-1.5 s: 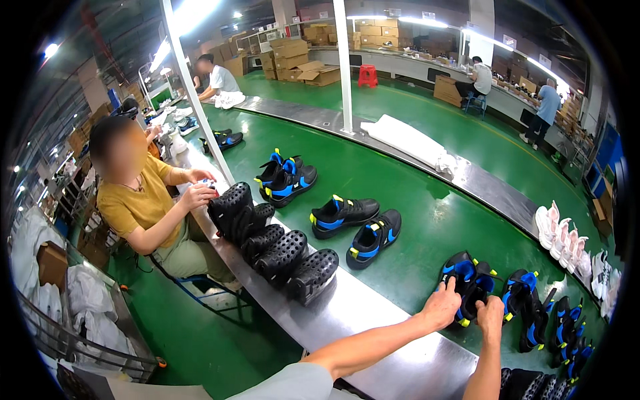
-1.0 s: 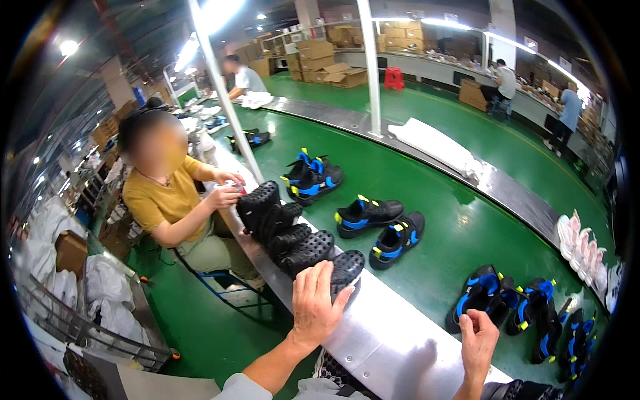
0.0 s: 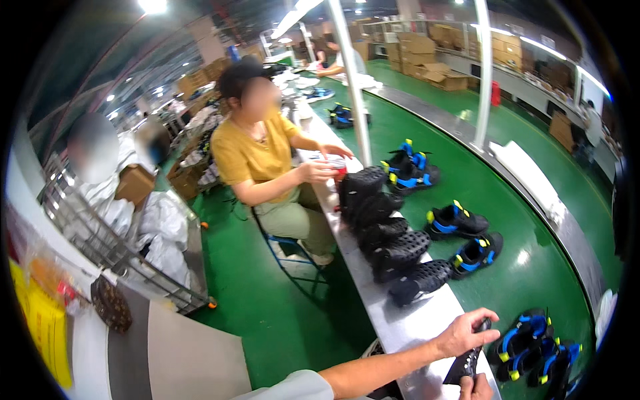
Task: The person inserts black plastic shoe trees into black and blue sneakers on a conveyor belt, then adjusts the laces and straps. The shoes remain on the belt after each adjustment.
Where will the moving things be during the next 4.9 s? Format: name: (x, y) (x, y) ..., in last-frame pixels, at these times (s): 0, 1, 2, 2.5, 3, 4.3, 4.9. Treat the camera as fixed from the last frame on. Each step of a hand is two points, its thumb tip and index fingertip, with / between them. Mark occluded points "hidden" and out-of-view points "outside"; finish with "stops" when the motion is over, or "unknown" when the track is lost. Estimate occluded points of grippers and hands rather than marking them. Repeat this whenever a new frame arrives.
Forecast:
black and blue sneaker: (520, 335) (512, 342) (525, 324) (524, 328) (515, 303) stops
black perforated plastic shoe tree: (469, 355) (512, 342) hidden hidden hidden hidden hidden
left hand: (494, 335)/(496, 320) (531, 328)/(531, 318) (512, 328)/(523, 302) (507, 323)/(516, 306) (501, 293)/(507, 276) (488, 363)/(494, 364) (489, 367)/(495, 367)
right hand: (463, 377)/(466, 380) (520, 351)/(522, 363) (524, 330)/(549, 309) (529, 328)/(552, 317) (522, 336)/(530, 332) unknown

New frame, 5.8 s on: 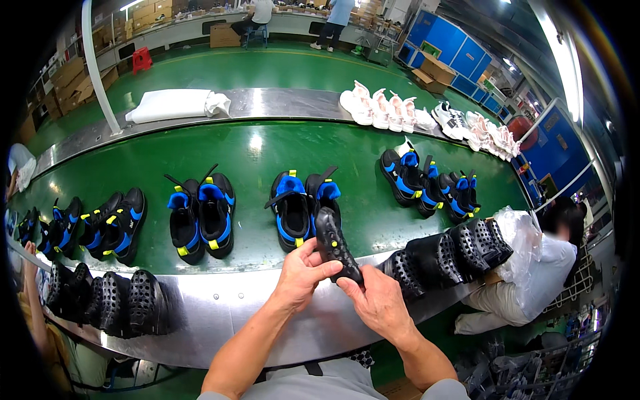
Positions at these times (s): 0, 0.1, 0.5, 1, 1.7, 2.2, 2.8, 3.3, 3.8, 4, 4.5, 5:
black and blue sneaker: (292, 211) (292, 211) (292, 211) (292, 211) (292, 211) (292, 211) (292, 211) (292, 211) (292, 211) (292, 211) (297, 220) (292, 225)
black and blue sneaker: (323, 200) (323, 200) (322, 223) (332, 222) (328, 224) (329, 214) stops
black perforated plastic shoe tree: (336, 247) (340, 242) (337, 223) hidden hidden hidden hidden hidden hidden hidden hidden hidden
black perforated plastic shoe tree: (145, 301) (145, 301) (145, 301) (145, 301) (145, 301) (145, 301) (170, 291) (283, 253) (286, 262) (287, 257) (309, 225) hidden
left hand: (339, 264)/(335, 240) (344, 258)/(338, 235) (320, 192)/(321, 175) (325, 200)/(324, 192) (331, 214)/(328, 188) (305, 239)/(288, 224) (184, 312)/(160, 306) (289, 318)/(270, 302) (286, 248)/(266, 219) (293, 243)/(273, 214) (300, 190)/(291, 176) (285, 195)/(281, 191)
right hand: (342, 282)/(358, 278) (345, 272)/(361, 275) (346, 229)/(366, 240) (328, 214)/(331, 215) (333, 217)/(345, 213) (337, 212)/(345, 210) (307, 235)/(309, 230) (282, 269)/(261, 276) (304, 293)/(325, 296) (307, 284)/(323, 292) (331, 231)/(344, 236) (289, 223)/(305, 222)

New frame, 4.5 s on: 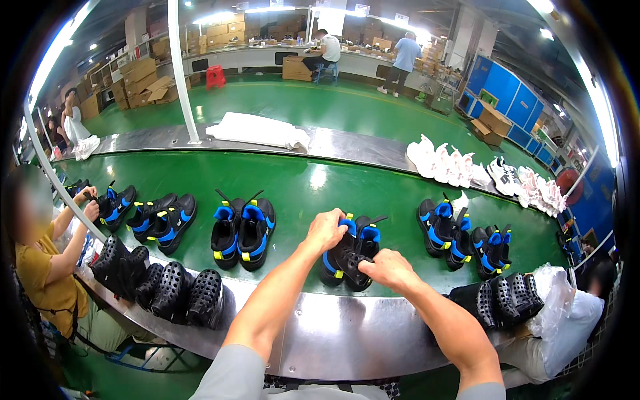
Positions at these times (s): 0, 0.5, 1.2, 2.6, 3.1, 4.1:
left hand: (345, 228)/(340, 215) (332, 230)/(329, 227) (334, 254)/(328, 228) (337, 258)/(340, 249) (335, 254)/(338, 252) (339, 265)/(348, 261)
right hand: (364, 267)/(376, 275) (330, 256)/(345, 258) (361, 278)/(367, 268) (356, 253)/(350, 241) (363, 251)/(364, 244) (368, 241)/(362, 245)

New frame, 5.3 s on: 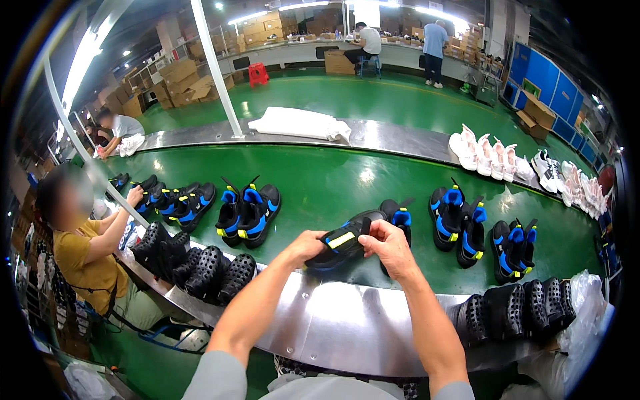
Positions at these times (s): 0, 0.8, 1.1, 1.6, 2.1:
black and blue sneaker: (343, 244) (353, 301) (350, 306) (332, 219) (325, 225)
black and blue sneaker: (397, 226) (397, 226) (397, 226) (379, 244) (383, 245)
left hand: (326, 251)/(339, 241) (333, 280)/(355, 273) (326, 283)/(350, 271) (334, 226)/(330, 201) (368, 237)/(372, 233)
right hand: (361, 237)/(362, 232) (349, 286)/(355, 289) (348, 291)/(359, 289) (379, 247)/(401, 231) (390, 243)/(382, 231)

